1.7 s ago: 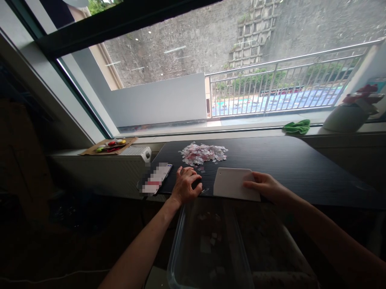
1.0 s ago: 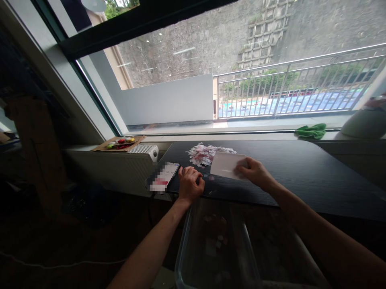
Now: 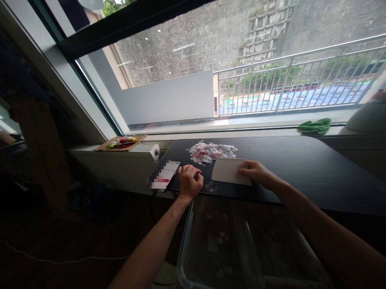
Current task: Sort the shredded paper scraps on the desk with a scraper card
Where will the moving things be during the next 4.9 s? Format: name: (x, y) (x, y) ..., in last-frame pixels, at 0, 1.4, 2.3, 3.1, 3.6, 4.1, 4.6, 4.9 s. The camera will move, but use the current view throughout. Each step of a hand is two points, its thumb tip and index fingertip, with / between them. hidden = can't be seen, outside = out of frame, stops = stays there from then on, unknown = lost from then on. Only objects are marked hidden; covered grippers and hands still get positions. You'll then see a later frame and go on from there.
white scraper card: (230, 171) (229, 179) (231, 159) (238, 157) (219, 156) (247, 155) (257, 157) (257, 162)
left hand: (198, 175)/(201, 175) (198, 175)/(202, 175) (205, 178)/(207, 175) (204, 178)/(206, 175) (204, 178)/(207, 175) (203, 172)/(206, 170) (211, 180)/(214, 178) (213, 181)/(215, 180)
right hand: (237, 172)/(236, 169) (236, 179)/(234, 175) (239, 160)/(236, 160) (245, 161)/(242, 158) (230, 157)/(226, 155) (256, 158)/(253, 156) (265, 158)/(262, 157) (268, 163)/(266, 164)

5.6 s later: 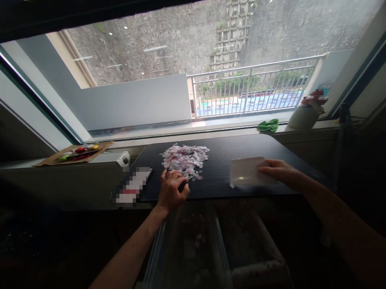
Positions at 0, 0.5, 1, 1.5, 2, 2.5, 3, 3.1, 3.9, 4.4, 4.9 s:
white scraper card: (249, 172) (254, 174) (251, 179) (232, 168) (218, 165) (214, 173) (212, 179) (212, 181) (211, 183) (216, 166) (213, 167)
small white paper scrap: (232, 185) (234, 188) (233, 194) hidden hidden hidden hidden hidden hidden hidden hidden
left hand: (186, 185)/(188, 183) (186, 184)/(187, 183) (186, 184)/(187, 183) (176, 178)/(179, 176) (178, 182)/(180, 181) stops
right hand: (254, 168)/(252, 168) (260, 174)/(260, 173) (257, 179)/(257, 177) (238, 168)/(238, 166) (225, 166)/(227, 166) (221, 172)/(222, 170) (218, 179)/(218, 177) (218, 179)/(218, 177) (216, 181)/(217, 179) (220, 169)/(221, 167) (220, 168)/(221, 167)

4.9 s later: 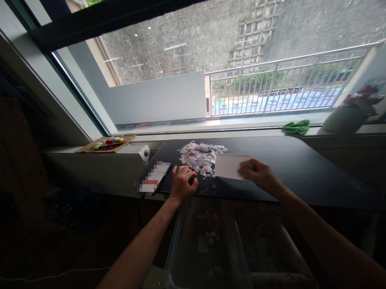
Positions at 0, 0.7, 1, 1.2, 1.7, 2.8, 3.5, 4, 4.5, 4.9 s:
white scraper card: (233, 166) (233, 168) (234, 169) (235, 170) (250, 165) (260, 171) (258, 168) stops
small white paper scrap: hidden (218, 180) (223, 180) (223, 180) (223, 180) (223, 180) (245, 187) (252, 195) (251, 184) (263, 190)
left hand: (195, 178)/(197, 177) (195, 178)/(197, 177) (195, 178)/(197, 177) (195, 178)/(197, 177) (195, 178)/(197, 177) (195, 178)/(197, 178) (229, 189)/(231, 186) (230, 197)/(234, 196) (228, 184)/(229, 189) (238, 188)/(244, 191)

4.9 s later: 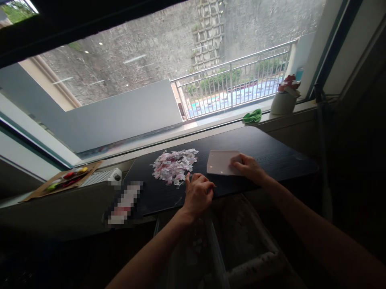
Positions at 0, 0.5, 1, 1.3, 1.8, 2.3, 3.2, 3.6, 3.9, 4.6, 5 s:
white scraper card: (224, 162) (224, 163) (225, 163) (213, 171) (204, 182) (207, 183) (195, 175) (195, 170) (200, 169) (196, 171) (202, 174)
small white paper scrap: (208, 192) (221, 196) hidden hidden hidden hidden hidden hidden hidden hidden hidden
left hand: (210, 189)/(216, 189) (215, 198)/(222, 198) (199, 194)/(205, 191) (167, 188)/(170, 187) stops
right hand: (232, 162)/(232, 164) (232, 162)/(232, 164) (232, 163)/(232, 164) (220, 169)/(219, 169) (209, 179)/(210, 177) (212, 182)/(213, 180) (201, 174)/(203, 172) (202, 171)/(204, 169) (203, 171)/(206, 169) (199, 170)/(203, 169) (207, 173)/(209, 171)

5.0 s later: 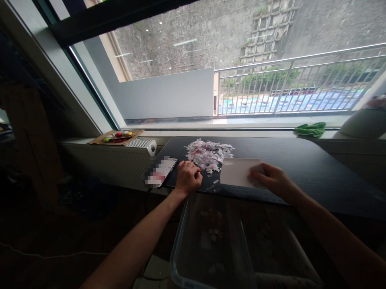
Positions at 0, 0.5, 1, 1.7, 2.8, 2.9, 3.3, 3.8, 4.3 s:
white scraper card: (240, 172) (237, 170) (232, 171) (238, 176) (239, 169) (248, 172) (234, 164) (261, 176) (270, 186)
thin white paper strip: hidden hidden hidden hidden hidden (221, 179) (221, 179) (251, 196) hidden
right hand: (247, 173)/(248, 172) (246, 171)/(246, 171) (242, 170)/(242, 171) (245, 177)/(245, 176) (249, 170)/(249, 172) (259, 173)/(260, 175) (240, 167)/(242, 164) (271, 176)/(267, 174) (282, 184)/(274, 182)

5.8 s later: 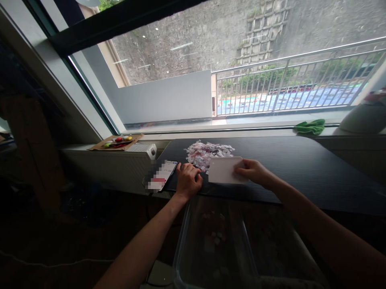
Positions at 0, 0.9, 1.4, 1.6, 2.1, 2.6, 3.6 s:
white scraper card: (227, 170) (243, 171) (236, 172) (234, 171) (225, 174) (224, 178) (282, 186)
small white paper scrap: hidden (219, 183) (219, 183) (218, 185) hidden hidden (260, 204)
right hand: (234, 170)/(234, 168) (251, 171)/(252, 171) (243, 172)/(242, 170) (241, 173)/(239, 170) (231, 175)/(231, 173) (229, 180)/(228, 176) (289, 184)/(289, 182)

